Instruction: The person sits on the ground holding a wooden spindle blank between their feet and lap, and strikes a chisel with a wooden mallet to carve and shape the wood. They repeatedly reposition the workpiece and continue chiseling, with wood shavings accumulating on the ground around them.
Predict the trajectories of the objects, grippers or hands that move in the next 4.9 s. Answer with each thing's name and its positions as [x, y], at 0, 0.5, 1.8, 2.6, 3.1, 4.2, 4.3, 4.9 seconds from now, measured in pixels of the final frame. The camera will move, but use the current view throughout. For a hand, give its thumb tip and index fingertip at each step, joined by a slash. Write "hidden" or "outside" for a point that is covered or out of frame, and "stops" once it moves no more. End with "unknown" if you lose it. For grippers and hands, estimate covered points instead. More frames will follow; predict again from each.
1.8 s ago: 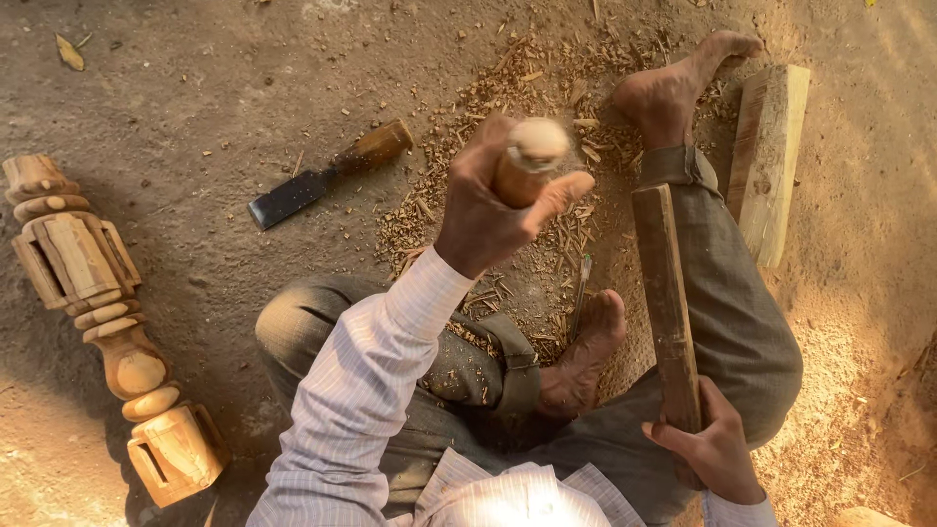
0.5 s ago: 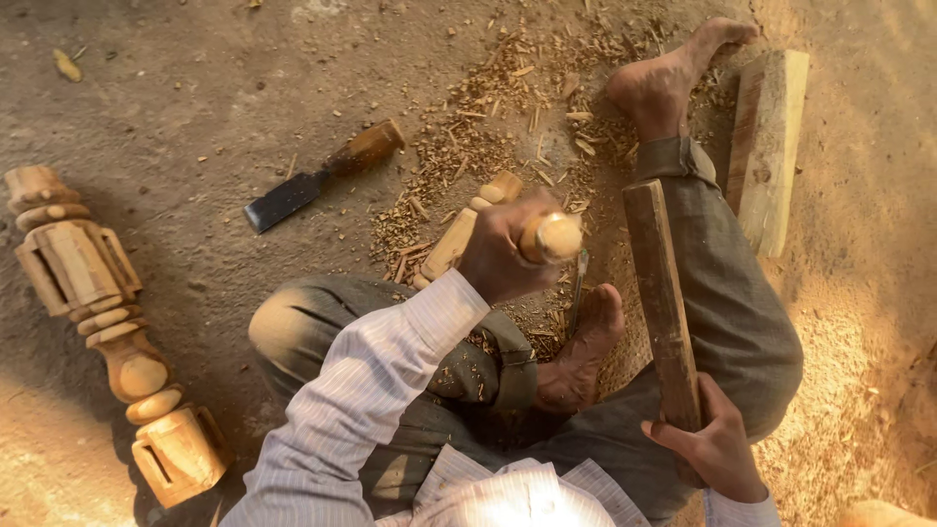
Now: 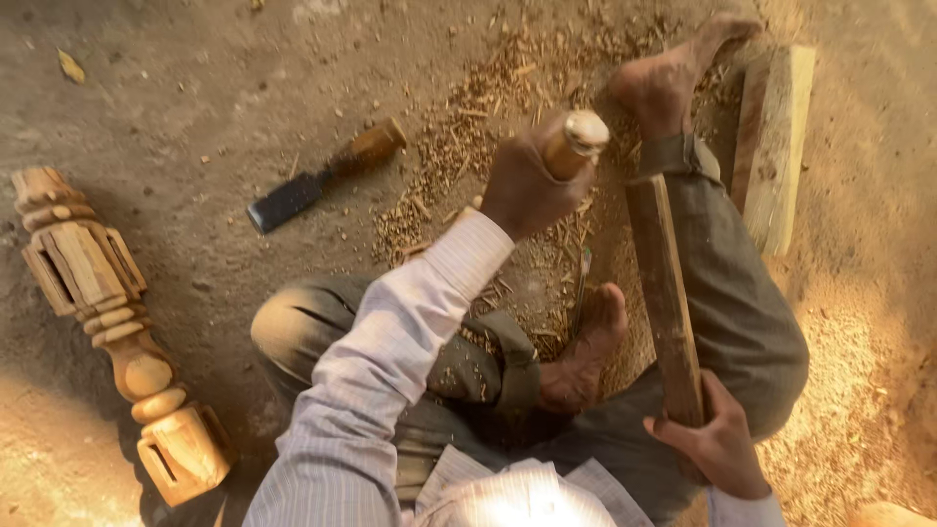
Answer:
narrow chisel with metal-ringed handle: [565, 155] [581, 113] [556, 147] [591, 86] [460, 241] [509, 292] [517, 299] [517, 266]
wooden bar mallet: [666, 310] [670, 320] [663, 311] [662, 315] [675, 317] [673, 307] [684, 301] [611, 271]
left hand: [591, 153]/[589, 137] [591, 131]/[585, 85] [601, 146]/[579, 110] [627, 110]/[606, 74] [515, 244]/[490, 233] [547, 322]/[534, 298] [550, 335]/[542, 312] [559, 288]/[557, 266]
right hand: [650, 422]/[671, 394] [654, 431]/[674, 397] [648, 422]/[668, 392] [650, 424]/[671, 398] [657, 423]/[676, 390] [650, 431]/[671, 393] [658, 434]/[678, 392] [677, 403]/[688, 343]

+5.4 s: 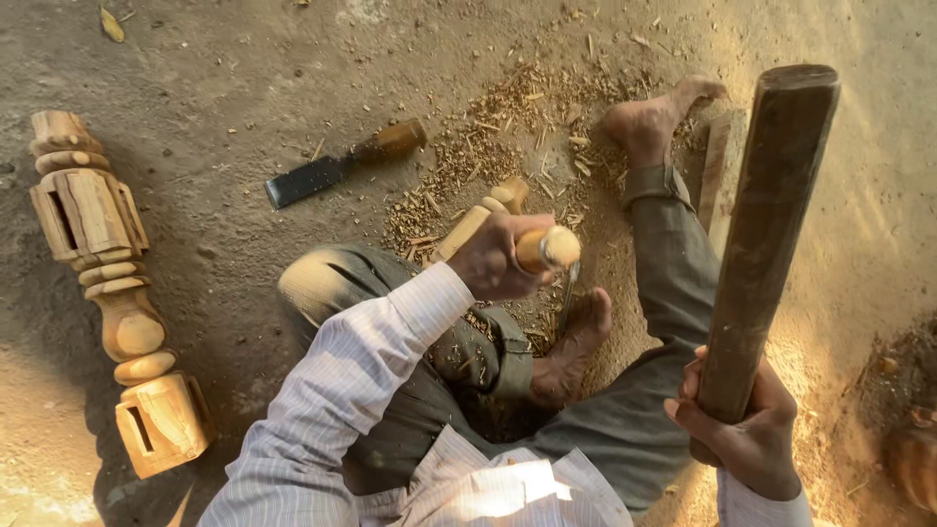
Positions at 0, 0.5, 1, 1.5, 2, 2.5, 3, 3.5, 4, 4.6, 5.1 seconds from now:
narrow chisel with metal-ringed handle: [533, 250] [532, 253] [524, 227] [509, 249] [493, 258] [493, 278] [488, 234] [466, 155] [421, 234] stops
wooden bar mallet: [761, 256] [597, 270] [677, 242] [591, 248] [551, 255] [558, 271] [608, 256] [622, 316] [674, 363] [665, 353] [657, 348]
turned wooden spindle workpiece: [467, 231] [467, 231] [467, 231] [467, 231] [467, 231] [467, 231] [467, 231] [467, 231] [467, 231] [449, 264] [460, 264]
left hand: [562, 274]/[558, 258] [547, 276]/[555, 262] [555, 246]/[546, 215] [546, 265]/[538, 243] [525, 261]/[533, 235] [533, 278]/[526, 223] [551, 222]/[535, 199] [502, 178]/[459, 152] [383, 215]/[364, 191] [616, 332]/[611, 308] [619, 323]/[617, 305]
right hand: [676, 404]/[703, 355] [658, 389]/[672, 328] [654, 385]/[676, 342] [671, 387]/[681, 337] [647, 364]/[663, 330] [639, 385]/[651, 325] [632, 393]/[649, 338] [603, 410]/[618, 386] [628, 453]/[648, 424] [617, 450]/[633, 419] [614, 446]/[630, 417]

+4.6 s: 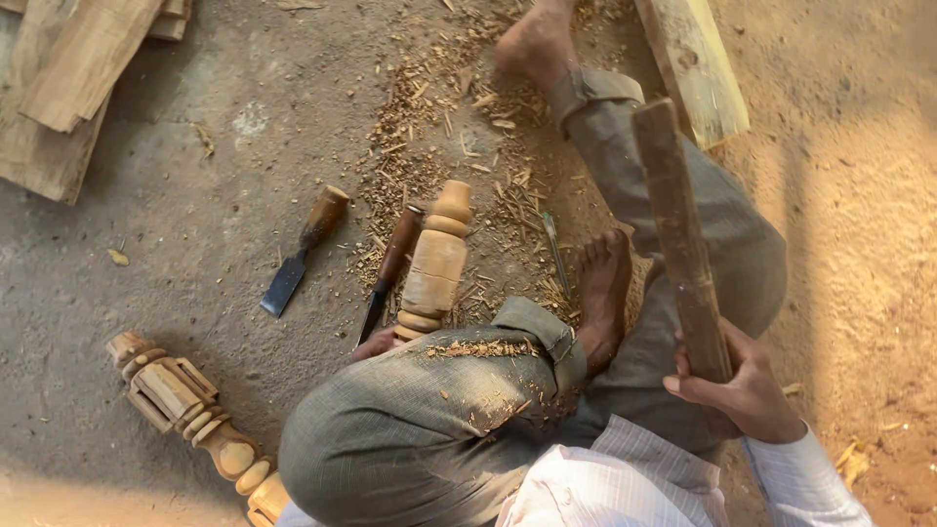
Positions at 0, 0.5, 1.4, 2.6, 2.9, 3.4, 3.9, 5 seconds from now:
narrow chisel with metal-ringed handle: [391, 268] [391, 268] [391, 268] [391, 268] [391, 268] [391, 268] [385, 246] [327, 252]
wooden bar mallet: [684, 256] [671, 257] [687, 251] [714, 262] [743, 246] [761, 249] [745, 253] [711, 249]
turned wooden spindle workpiece: [430, 281] [440, 276] [417, 272] [408, 264] [408, 259] [398, 249] [352, 236] [352, 236]
left hand: [636, 253]/[617, 231] [633, 243]/[621, 226] [440, 319]/[394, 282] [447, 335]/[419, 288] [444, 380]/[408, 323] [423, 360]/[410, 331] [406, 260]/[387, 248] [359, 239]/[342, 218]
right hand: [672, 385]/[681, 343] [662, 384]/[674, 343] [677, 382]/[685, 339] [701, 390]/[708, 340] [725, 402]/[731, 352] [740, 412]/[750, 362] [725, 404]/[735, 355] [693, 376]/[702, 330]

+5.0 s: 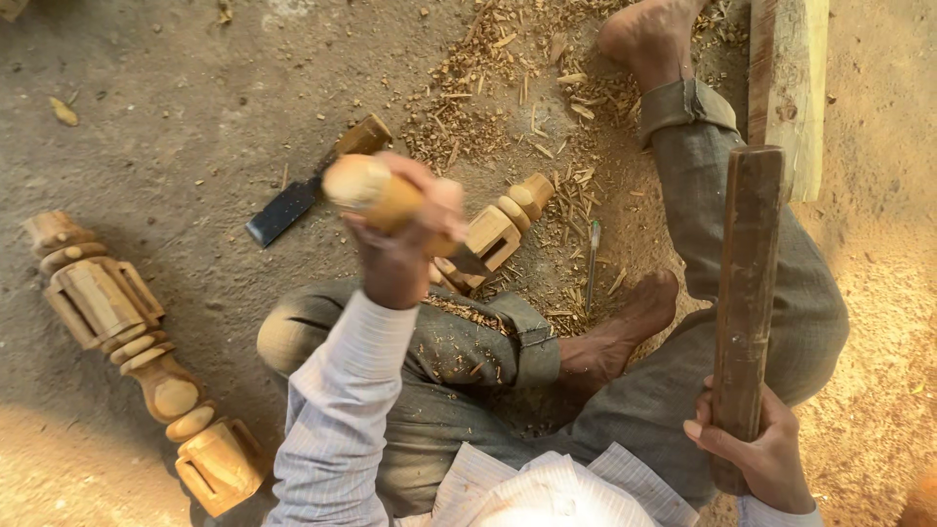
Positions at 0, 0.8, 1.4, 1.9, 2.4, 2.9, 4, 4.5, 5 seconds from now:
narrow chisel with metal-ringed handle: [401, 209] [472, 236] [524, 280] [549, 283] [553, 268] [555, 264] [541, 248] [535, 261] [531, 271]
wooden bar mallet: [747, 310] [750, 309] [742, 310] [745, 309] [748, 307] [748, 308] outside [741, 279] [720, 248]
left hand: [433, 202]/[413, 169] [551, 257]/[505, 224] [589, 320]/[556, 277] [585, 311]/[575, 286] [580, 294]/[574, 266] [592, 296]/[584, 276] [571, 269]/[570, 249] [584, 275]/[572, 262] [569, 292]/[561, 266]
right hand: [693, 426]/[710, 384] [703, 432]/[718, 389] [699, 431]/[715, 388] [698, 429]/[716, 386] [700, 428]/[718, 385] [699, 431]/[717, 386] [718, 364]/[727, 315] [703, 418]/[718, 367] [708, 420]/[715, 354]

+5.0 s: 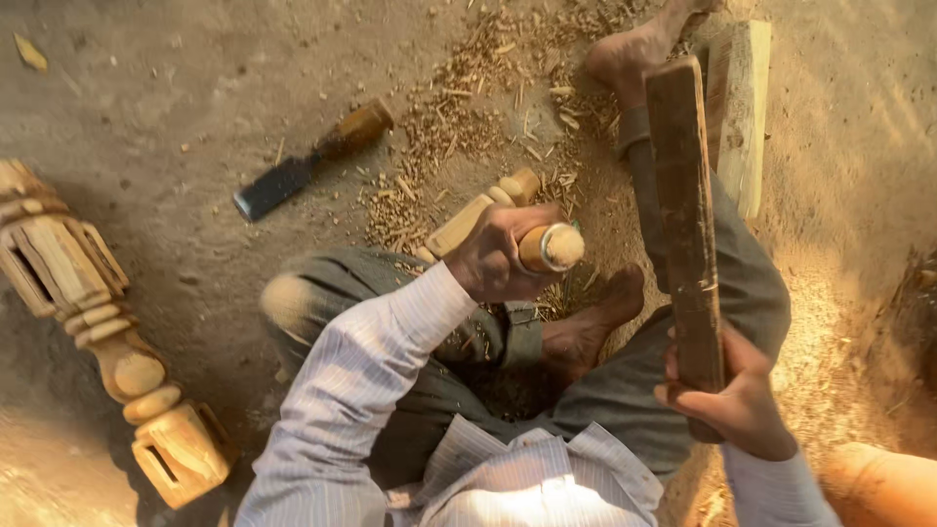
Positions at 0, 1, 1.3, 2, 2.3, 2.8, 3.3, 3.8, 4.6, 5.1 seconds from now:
narrow chisel with metal-ringed handle: [539, 249] [533, 257] [496, 223] [625, 180] [605, 172] [614, 171] [586, 249] [612, 156] [576, 220] [561, 185]
wooden bar mallet: [687, 246] [625, 240] [698, 276] [692, 294] [693, 293] [693, 296] [691, 295] [681, 290] [671, 290] [665, 285]
left hand: [569, 271]/[564, 247] [566, 264]/[554, 223] [557, 224]/[531, 218] [638, 207]/[630, 181] [612, 200]/[613, 177] [610, 197]/[614, 173] [610, 260]/[601, 230] [609, 187]/[615, 161] [596, 242]/[578, 217] [593, 211]/[604, 188]
right hand: [674, 396]/[680, 339] [672, 370]/[689, 310] [644, 393]/[664, 351] [648, 402]/[660, 365] [651, 408]/[662, 368] [648, 407]/[660, 367] [647, 407]/[660, 368] [641, 401]/[656, 363] [635, 398]/[652, 359] [633, 397]/[650, 361]

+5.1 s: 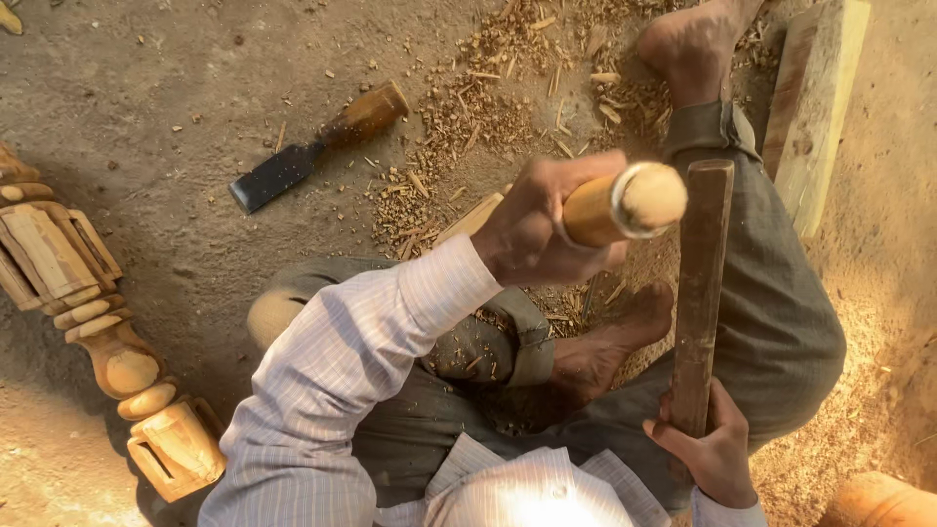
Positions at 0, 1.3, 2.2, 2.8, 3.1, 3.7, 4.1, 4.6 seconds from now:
narrow chisel with metal-ringed handle: [597, 209] [591, 106] [447, 191] stops
wide flat chisel: [319, 146] [319, 146] [329, 149] [576, 232] [587, 252] [578, 252] [577, 239] [584, 234]
wooden bar mallet: [700, 307] [695, 307] [689, 294] [689, 313] [688, 312] [689, 308] [699, 310] [722, 300]
left hand: [632, 243]/[649, 218] [626, 146]/[586, 97] [397, 84]/[369, 53] [611, 268]/[617, 224] [613, 297]/[624, 252] [608, 293]/[612, 259] [610, 276]/[616, 245] [619, 273]/[625, 231]
right hand: [650, 426]/[673, 388] [653, 421]/[676, 389] [652, 405]/[672, 367] [651, 428]/[672, 399] [652, 427]/[673, 397] [652, 424]/[675, 394] [659, 423]/[681, 396] [669, 427]/[691, 377]

